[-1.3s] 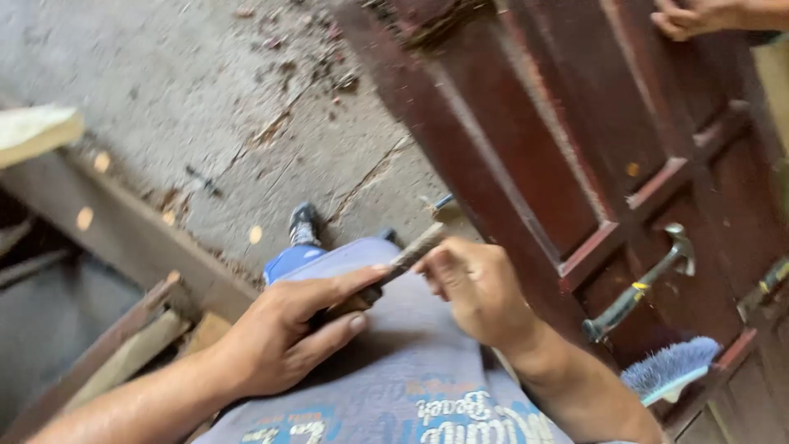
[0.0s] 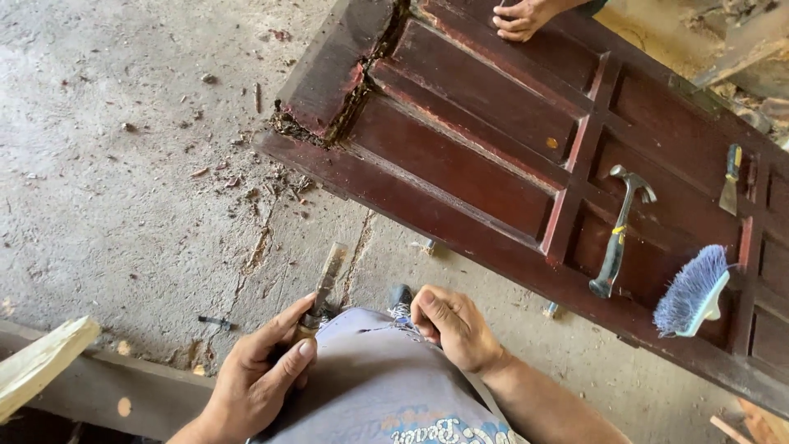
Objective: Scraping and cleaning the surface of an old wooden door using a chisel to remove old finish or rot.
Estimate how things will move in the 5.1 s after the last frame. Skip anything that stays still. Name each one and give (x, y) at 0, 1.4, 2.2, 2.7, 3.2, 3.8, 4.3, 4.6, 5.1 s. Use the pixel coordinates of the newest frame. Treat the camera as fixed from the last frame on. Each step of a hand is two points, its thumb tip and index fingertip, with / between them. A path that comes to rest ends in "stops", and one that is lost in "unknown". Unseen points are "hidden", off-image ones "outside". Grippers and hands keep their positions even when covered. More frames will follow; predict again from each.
chisel with yellow wooden handle: (313, 311) (580, 211) (595, 212) stops
chisel with black handle: hidden (709, 326) (700, 294) (587, 200) (476, 154) (523, 140) (537, 156) (523, 159) (530, 130)
left hand: (308, 347)/(312, 295) (602, 220)/(595, 196) (649, 279)/(625, 263) (584, 240)/(564, 239) (489, 188)/(482, 188) (512, 114)/(512, 109) (518, 111)/(534, 124) (503, 106)/(523, 125) (441, 87)/(435, 81)
right hand: (424, 294)/(418, 328) (744, 293)/(704, 314) (742, 267)/(702, 286) (616, 190)/(579, 172) (485, 164)/(479, 159) (534, 158)/(546, 128) (544, 176)/(558, 144) (531, 182)/(543, 148) (538, 146)/(540, 125)

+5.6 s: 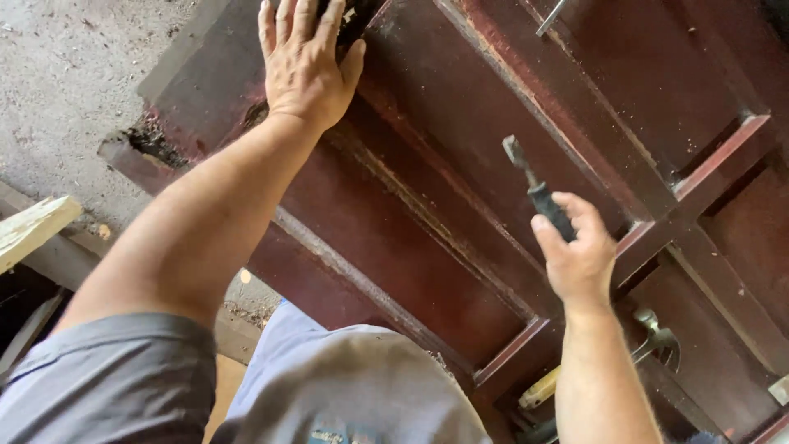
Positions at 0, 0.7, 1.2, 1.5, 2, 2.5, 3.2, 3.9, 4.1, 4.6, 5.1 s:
chisel with black handle: (538, 189) (545, 112) (527, 92) (530, 91) (534, 97) (534, 97) (533, 96) (540, 107) (521, 83) (508, 68) (513, 77)
left hand: (363, 39)/outside (355, 40)/outside (354, 41)/outside (353, 41)/outside (352, 44)/outside (352, 50)/outside stops
right hand: (540, 220)/(555, 198) (550, 136)/(564, 116) (535, 111)/(547, 95) (543, 110)/(550, 95) (547, 114)/(551, 99) (545, 117)/(553, 100) (547, 113)/(553, 99) (548, 126)/(559, 112) (532, 104)/(540, 88) (517, 90)/(528, 69) (524, 97)/(531, 79)

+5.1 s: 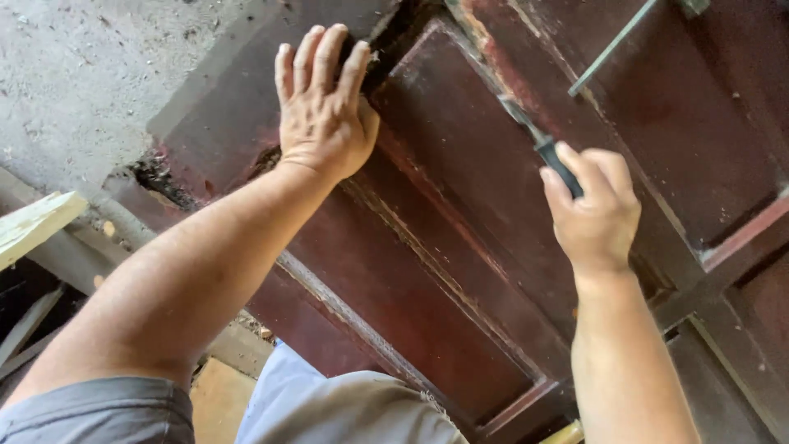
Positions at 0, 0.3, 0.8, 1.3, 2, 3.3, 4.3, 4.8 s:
chisel with black handle: (542, 144) (506, 117) (440, 321) (286, 336) outside (458, 9) (506, 48) (528, 89)
left hand: (369, 107)/(363, 42) (370, 105)/(363, 44) (374, 117)/(360, 47) (308, 371)/(324, 336) outside (417, 4)/(459, 14) (472, 32)/(504, 46) (496, 76)/(530, 88)
right hand: (552, 165)/(562, 150) (512, 143)/(527, 123) (439, 362)/(457, 344) (275, 418)/(284, 400) (427, 216)/(449, 221) (449, 205)/(481, 212) (462, 209)/(498, 216) (466, 209)/(502, 219)

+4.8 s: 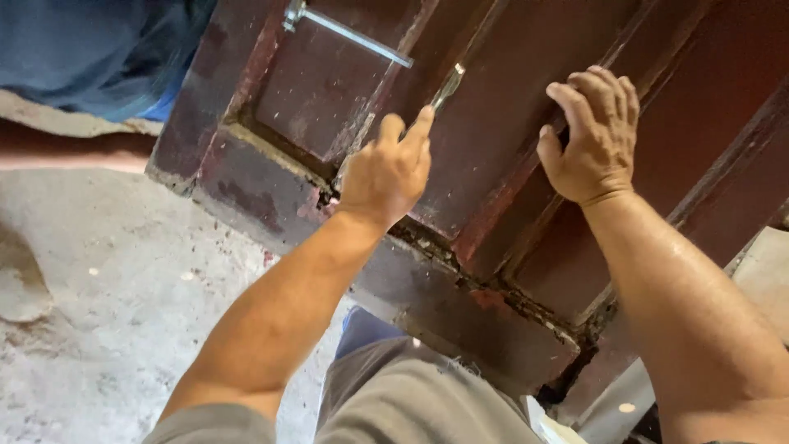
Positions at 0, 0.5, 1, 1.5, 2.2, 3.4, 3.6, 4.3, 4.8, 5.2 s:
chisel with black handle: (430, 112) (430, 114) (429, 114) (432, 110) (447, 86) (431, 115) (408, 152) (427, 114) (408, 148) (394, 170)
left hand: (426, 144)/(428, 110) (426, 147)/(426, 114) (421, 151)/(424, 117) (421, 149)/(424, 114) (433, 127)/(440, 89) (419, 152)/(426, 117) (398, 184)/(403, 150) (417, 153)/(424, 114) (404, 187)/(406, 149) (388, 208)/(390, 171)

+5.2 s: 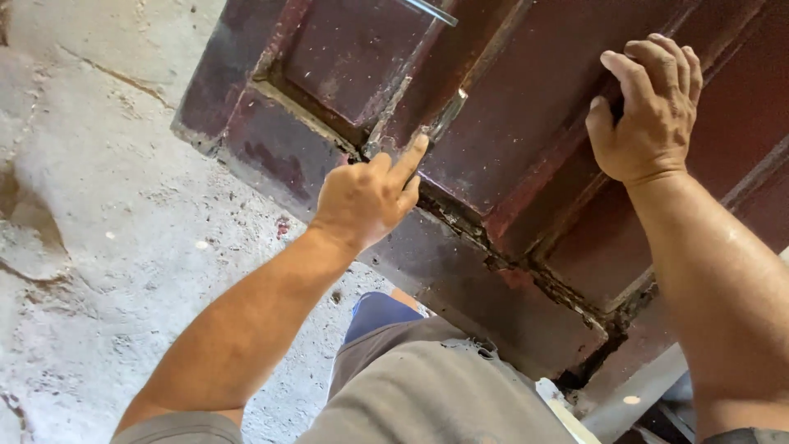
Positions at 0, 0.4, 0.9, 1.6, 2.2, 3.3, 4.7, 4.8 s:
chisel with black handle: (428, 138) (429, 138) (428, 135) (462, 90) (443, 118) (445, 116) (423, 143) (419, 147)
left hand: (419, 178)/(424, 139) (419, 177)/(423, 134) (416, 179)/(422, 136) (450, 131)/(460, 88) (431, 154)/(438, 120) (436, 154)/(441, 114) (414, 177)/(418, 136) (409, 181)/(414, 141)

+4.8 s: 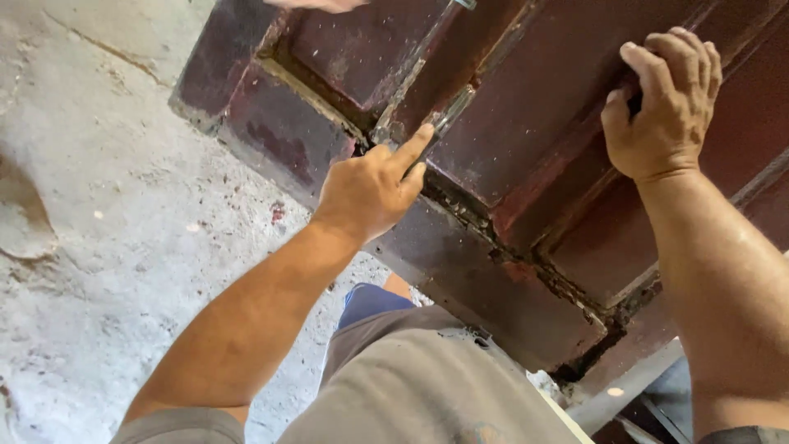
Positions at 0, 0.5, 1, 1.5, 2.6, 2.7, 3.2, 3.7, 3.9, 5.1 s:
chisel with black handle: (433, 133) (433, 132) (396, 178) (397, 180) (393, 395) (451, 431) outside (748, 385) outside (699, 40)
left hand: (421, 169)/(428, 127) (409, 162)/(392, 184) (387, 215)/(393, 177) (388, 215)/(392, 176) outside/(375, 378) outside/(436, 394) outside outside outside (529, 169)/(467, 180)
right hand: (617, 94)/(626, 52) (619, 94)/(629, 48) (614, 97)/(623, 53) (614, 93)/(621, 53) (482, 330)/(479, 298) (492, 409)/(477, 371) outside (767, 424)/(757, 393) outside (739, 32)/(725, 15)

